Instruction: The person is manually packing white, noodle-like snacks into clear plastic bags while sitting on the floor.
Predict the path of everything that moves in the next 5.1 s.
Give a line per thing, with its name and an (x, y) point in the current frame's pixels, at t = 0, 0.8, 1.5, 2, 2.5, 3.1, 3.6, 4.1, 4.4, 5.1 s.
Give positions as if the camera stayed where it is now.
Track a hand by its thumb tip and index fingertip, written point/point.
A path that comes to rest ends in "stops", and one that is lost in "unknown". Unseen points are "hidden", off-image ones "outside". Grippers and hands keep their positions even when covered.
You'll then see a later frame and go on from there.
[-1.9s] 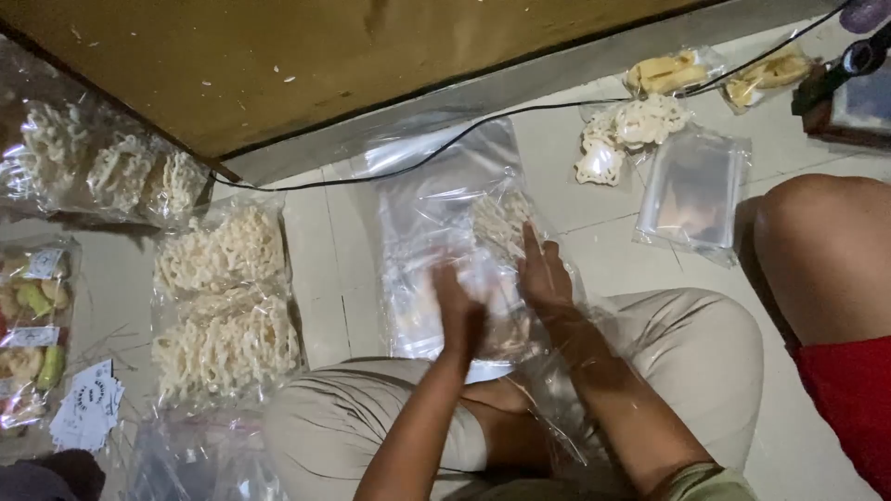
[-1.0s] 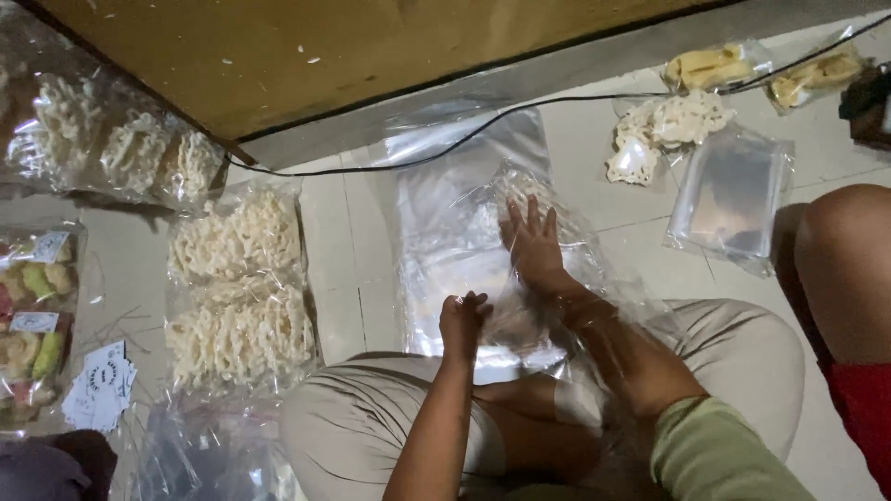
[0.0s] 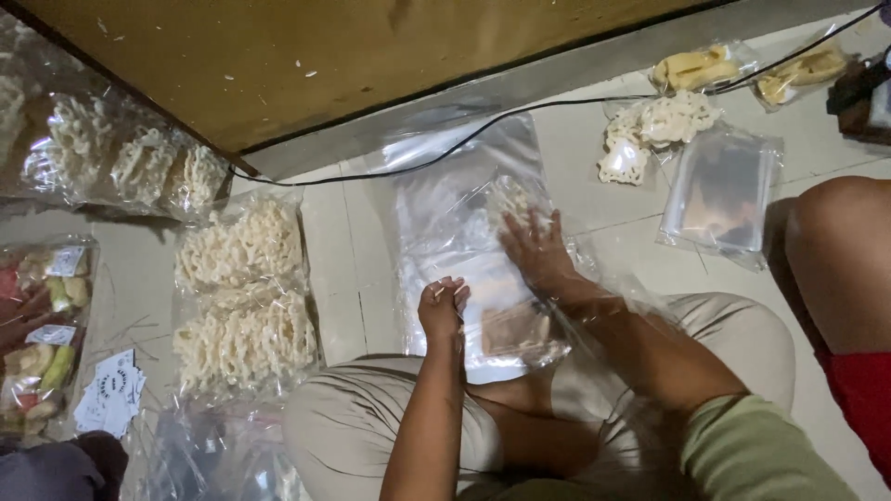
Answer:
large clear plastic bag: (522, 289) (517, 299) (522, 288) (519, 286) (505, 277) (505, 281) (501, 269) (501, 274) (505, 276) (497, 279)
packet of white noodle-like crackers: (517, 206) (509, 220) (512, 209) (505, 199) (505, 199) (505, 199) (501, 179) (512, 197) stops
left hand: (450, 284)/(445, 281) (471, 229)/(458, 201) (546, 236)/(536, 209) (495, 224)/(478, 194) (433, 258)/(428, 254) (447, 254)/(437, 240) (437, 256)/(423, 246) (435, 255)/(417, 241) (442, 254)/(427, 236) (412, 240)/(393, 231)
right hand: (517, 249)/(499, 230) (554, 310)/(543, 280) (509, 280)/(522, 260) (526, 254)/(529, 260) (524, 240)/(532, 227) (485, 263)/(472, 236) (489, 237)/(474, 205) (529, 281)/(523, 247) (569, 393)/(541, 373) (629, 180)/(653, 170)

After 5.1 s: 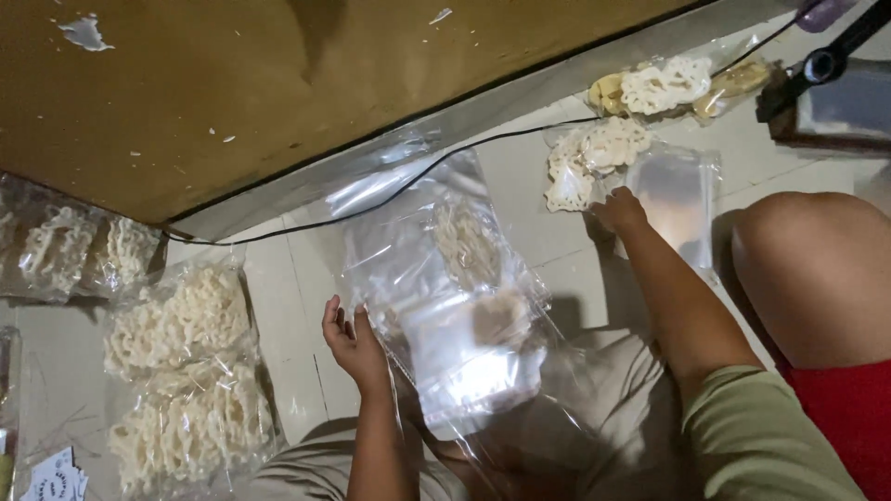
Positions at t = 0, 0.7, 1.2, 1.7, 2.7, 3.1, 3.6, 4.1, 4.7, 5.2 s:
packet of white noodle-like crackers: (569, 181) (524, 194) (469, 371) (460, 337) (399, 333) (466, 415) (454, 455) outside outside outside
packet of white noodle-like crackers: (613, 143) (613, 143) (613, 143) (613, 143) (573, 259) (601, 306) outside outside outside outside
left hand: (359, 307)/(338, 298) (409, 315)/(364, 292) (471, 393)/(455, 353) (469, 380)/(440, 337) (428, 381)/(403, 342) (468, 462)/(447, 385) outside/(472, 467) outside/(461, 428) outside/(476, 462) outside
right hand: (593, 200)/(616, 188) (583, 189)/(581, 203) (517, 324)/(507, 307) (497, 266)/(482, 243) (623, 257)/(686, 183) (673, 336)/(803, 213) outside outside/(567, 443) outside/(590, 500) outside/(556, 477)

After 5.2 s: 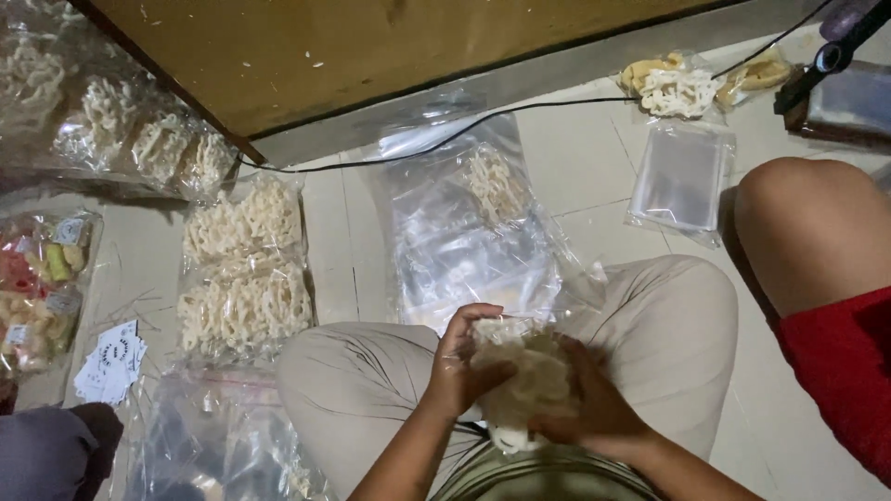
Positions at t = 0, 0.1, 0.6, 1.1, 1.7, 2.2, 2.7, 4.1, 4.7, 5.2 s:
packet of white noodle-like crackers: (519, 362) (525, 362) (786, 250) (700, 291) (585, 288) (592, 365) (564, 338) (490, 240) (472, 217) (466, 212)
packet of white noodle-like crackers: (522, 383) (529, 381) (780, 271) (696, 307) (593, 298) (597, 376) (568, 348) (494, 245) (481, 214) (474, 209)
left hand: (515, 368)/(498, 308) (510, 345)/(499, 299) (547, 359)/(544, 301) (500, 289)/(513, 254) (473, 265)/(503, 233) (496, 280)/(518, 265) (482, 265)/(522, 240) (569, 287)/(588, 250) (582, 330)/(597, 308) (482, 262)/(476, 274)
right hand: (532, 423)/(552, 335) (537, 414)/(550, 337) (771, 324)/(836, 245) (707, 352)/(746, 302) (581, 333)/(623, 268) (618, 383)/(618, 298) (569, 345)/(559, 301) (506, 281)/(533, 221) (464, 244)/(489, 204) (457, 237)/(461, 199)

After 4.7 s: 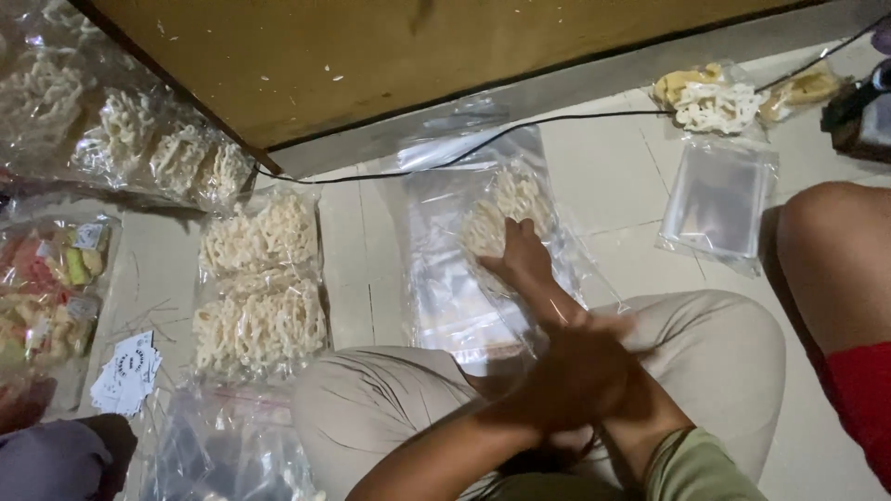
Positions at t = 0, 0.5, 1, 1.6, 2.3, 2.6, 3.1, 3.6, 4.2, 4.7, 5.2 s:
packet of white noodle-like crackers: (521, 195) (521, 195) (521, 195) (500, 185) (493, 180) (490, 180) (493, 182) (488, 178) (488, 188) stops
packet of white noodle-like crackers: (490, 234) (479, 218) (482, 199) (470, 200) (469, 201) (467, 199) (470, 201) (467, 199) (465, 207) stops
packet of white noodle-like crackers: (500, 231) (488, 216) (492, 195) (480, 194) (480, 192) (477, 190) (480, 193) (477, 190) (476, 198) stops
left hand: (610, 370)/(627, 349) (500, 280)/(493, 292) (465, 272)/(469, 286) (489, 295)/(485, 299) (477, 273)/(471, 259) (458, 253)/(463, 266) (467, 260)/(465, 275) (469, 253)/(467, 268) (472, 250)/(464, 265) (481, 264)/(480, 269) (486, 266)/(478, 274)
right hand: (482, 264)/(509, 221) (474, 255)/(479, 215) (480, 267)/(474, 220) (485, 256)/(471, 226) (507, 246)/(482, 214) (503, 245)/(481, 219) (487, 259)/(471, 246) (495, 261)/(468, 248) (517, 264)/(525, 246) (523, 262)/(518, 262) (536, 237)/(532, 230)

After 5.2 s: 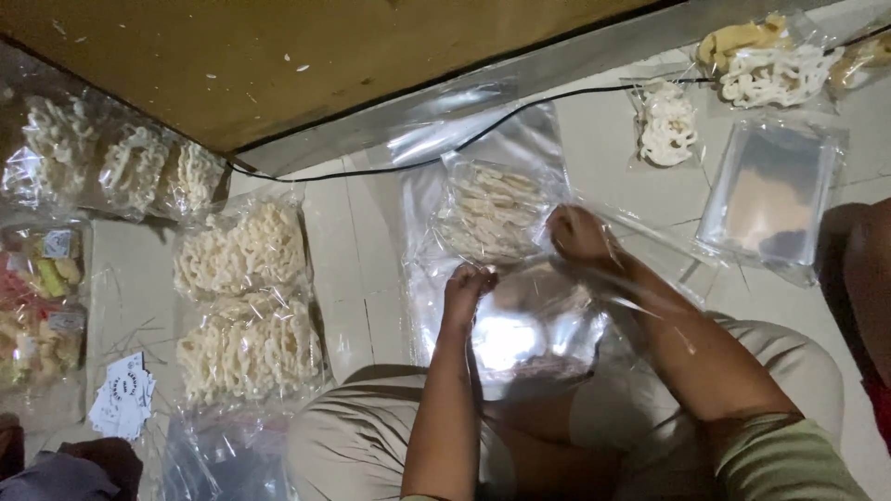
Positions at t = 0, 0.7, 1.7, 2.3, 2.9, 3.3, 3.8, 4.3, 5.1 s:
large clear plastic bag: (536, 278) (527, 283) (516, 289) (505, 282) (502, 276) (500, 291) stops
packet of white noodle-like crackers: (665, 124) (665, 124) (665, 124) (665, 124) (634, 129) (591, 282) (587, 374) (567, 407) (560, 417)
left hand: (494, 269)/(486, 278) (437, 252)/(445, 261) (399, 246)/(403, 232) (366, 269)/(330, 255) (441, 284)/(420, 253) (556, 313)/(570, 261) (578, 423)/(543, 319) (555, 459)/(520, 342) (566, 469)/(520, 327)
right hand: (552, 232)/(547, 221) (490, 283)/(485, 273) (565, 376)/(538, 364) (650, 202)/(654, 189) (652, 169)/(663, 130) (633, 310)/(639, 253) (597, 338)/(603, 315) (579, 360)/(594, 337) (553, 372)/(567, 339)

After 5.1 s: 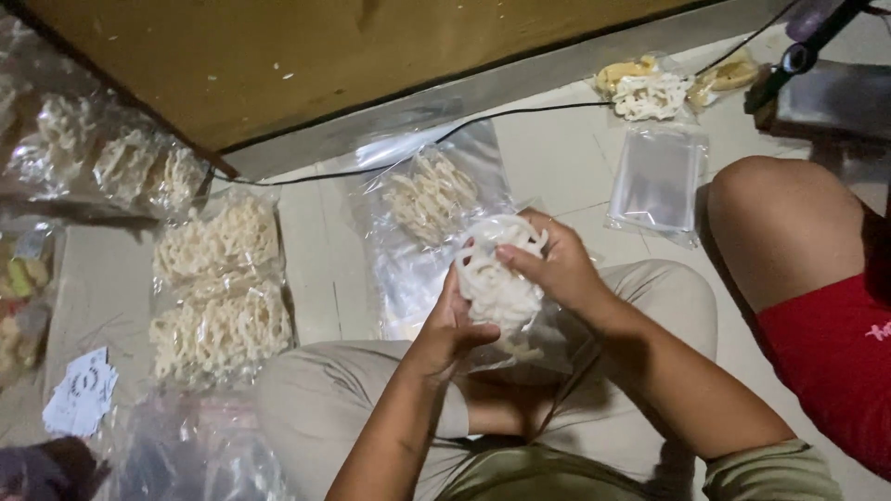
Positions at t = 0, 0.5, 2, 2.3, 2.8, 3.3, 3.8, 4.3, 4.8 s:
packet of white noodle-like crackers: (500, 274) (492, 267) (446, 251) (473, 290) (509, 303) (481, 308) (434, 281) (439, 287) (450, 295)
packet of white noodle-like crackers: (650, 96) (650, 96) (534, 230) (519, 273) (519, 279) (484, 297) (443, 292) (450, 300) (460, 309)
left hand: (507, 328)/(473, 244) (484, 316)/(472, 253) (459, 290)/(422, 263) (489, 315)/(437, 274) (503, 345)/(480, 300) (465, 305)/(447, 276) (450, 321)/(425, 281) (442, 311)/(420, 283) (474, 344)/(453, 290)
right hand: (496, 258)/(505, 238) (524, 216)/(508, 198) (534, 206)/(551, 196) (515, 250)/(540, 231) (520, 299)/(551, 225) (505, 286)/(519, 214) (476, 348)/(491, 282) (493, 350)/(500, 298) (490, 345)/(497, 299)

